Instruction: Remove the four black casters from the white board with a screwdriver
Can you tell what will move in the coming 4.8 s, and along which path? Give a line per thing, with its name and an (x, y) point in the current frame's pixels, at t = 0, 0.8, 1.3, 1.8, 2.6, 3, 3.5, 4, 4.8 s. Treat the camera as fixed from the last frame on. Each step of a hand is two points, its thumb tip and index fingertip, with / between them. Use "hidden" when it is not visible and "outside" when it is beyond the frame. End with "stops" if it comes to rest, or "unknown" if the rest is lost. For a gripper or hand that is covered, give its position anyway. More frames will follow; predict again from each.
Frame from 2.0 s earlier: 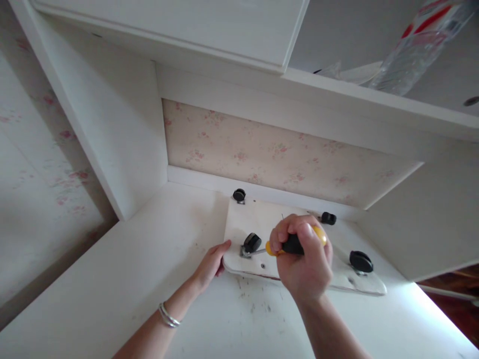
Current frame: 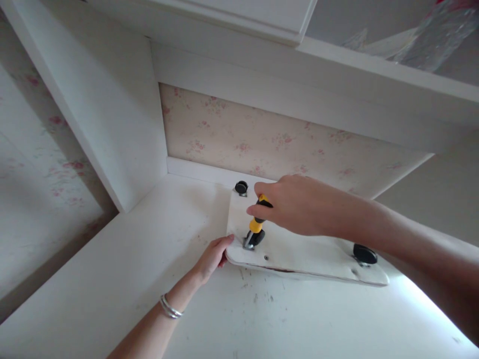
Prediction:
right hand: (256, 211)/(263, 209) (253, 212)/(267, 205) (257, 209)/(268, 206) (256, 212)/(258, 207) (257, 216)/(259, 215) (257, 217)/(255, 218) (257, 219)/(250, 211) (260, 205)/(259, 204) (264, 210)/(251, 202)

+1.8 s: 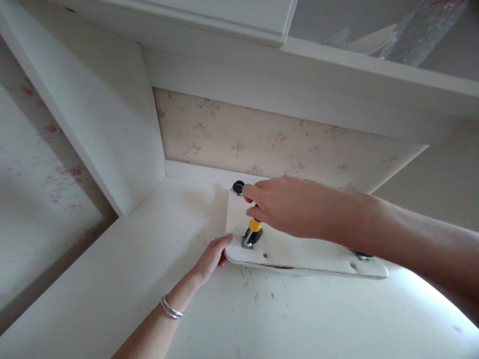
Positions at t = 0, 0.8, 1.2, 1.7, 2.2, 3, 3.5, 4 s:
yellow and black screwdriver: (255, 222) (254, 222) (254, 223) (253, 218) (257, 217) (259, 221) (257, 221) (270, 223)
right hand: (251, 210)/(253, 206) (251, 214)/(254, 213) (252, 215)/(250, 216) (252, 217)/(245, 209) (253, 203)/(253, 202) (258, 208)/(245, 201) (259, 216)/(251, 210) (275, 222)/(266, 209)

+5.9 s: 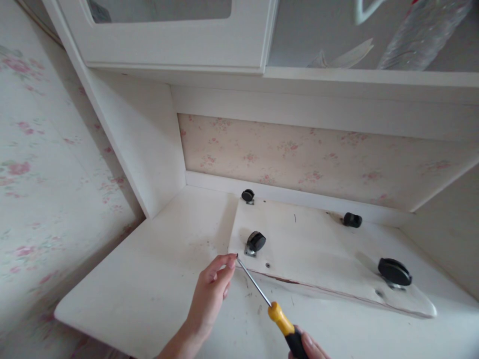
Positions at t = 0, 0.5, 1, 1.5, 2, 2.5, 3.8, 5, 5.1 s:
yellow and black screwdriver: hidden hidden (320, 297) (316, 299) (318, 269) (280, 234) (272, 233) (272, 229) (272, 229)
small dark screw: (237, 256) (232, 258) (218, 241) (208, 229) (201, 221) stops
left hand: (234, 260)/(237, 258) (232, 259)/(236, 258) (206, 230)/(209, 231) (201, 221)/(203, 225) (215, 232)/(217, 232) (226, 247)/(229, 245) (230, 249)/(232, 247) stops

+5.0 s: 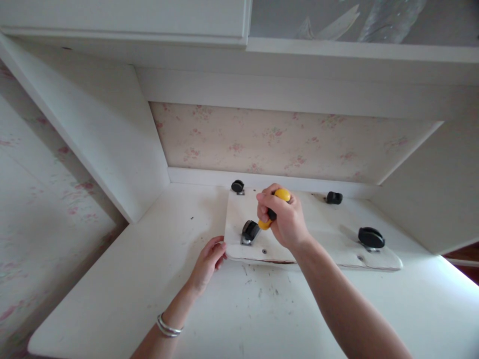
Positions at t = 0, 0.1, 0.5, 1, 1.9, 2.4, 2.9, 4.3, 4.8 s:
yellow and black screwdriver: (269, 217) (269, 218) (268, 217) (266, 219) (282, 216) (272, 208) stops
white board with casters: (308, 227) (309, 228) (309, 227) (310, 226) (325, 236) stops
left hand: (226, 244)/(228, 241) (226, 244)/(228, 241) (226, 243)/(229, 242) (227, 243)/(229, 243) (289, 209)/(315, 205) (297, 212)/(296, 197) (293, 219)/(292, 196) (293, 216)/(285, 194) (295, 221)/(284, 194)
right hand: (259, 195)/(269, 205) (258, 196)/(268, 205) (259, 192)/(266, 198) (254, 199)/(264, 211) (259, 221)/(260, 213) (263, 224)/(265, 216) (268, 224)/(272, 207) stops

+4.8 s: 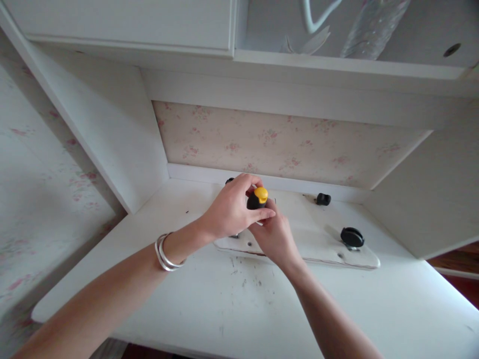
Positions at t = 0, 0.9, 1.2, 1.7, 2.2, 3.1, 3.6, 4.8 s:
yellow and black screwdriver: (255, 202) (265, 203) (263, 205) (263, 205) (261, 203) (254, 212) (261, 213) (255, 210)
white board with casters: (297, 227) (297, 227) (297, 227) (297, 227) (297, 227) (285, 230) stops
left hand: (271, 212)/(263, 189) (268, 208)/(278, 191) (272, 212)/(280, 193) (269, 210)/(274, 191) (271, 211)/(269, 182) (214, 237)/(213, 254) stops
right hand: (248, 218)/(253, 203) (254, 217)/(255, 206) (257, 219)/(259, 210) (250, 218)/(253, 194) (264, 211)/(264, 183) (255, 205)/(259, 200) (261, 200)/(277, 199) (257, 199)/(258, 201)

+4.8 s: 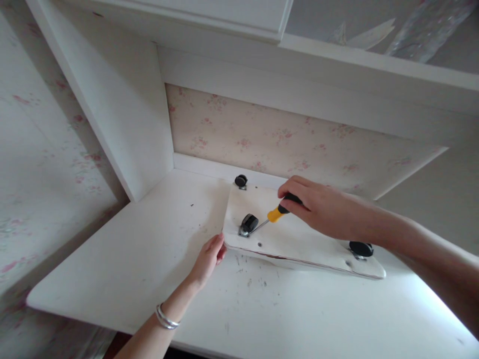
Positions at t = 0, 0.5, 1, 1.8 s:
yellow and black screwdriver: (278, 211) (280, 210) (283, 213) (296, 228)
left hand: (224, 235)/(222, 252) (224, 237)/(224, 256) (224, 237)/(226, 260) (224, 237)/(227, 260)
right hand: (283, 201)/(280, 203) (284, 199)/(276, 187) (291, 200)/(286, 199) (307, 219)/(302, 210)

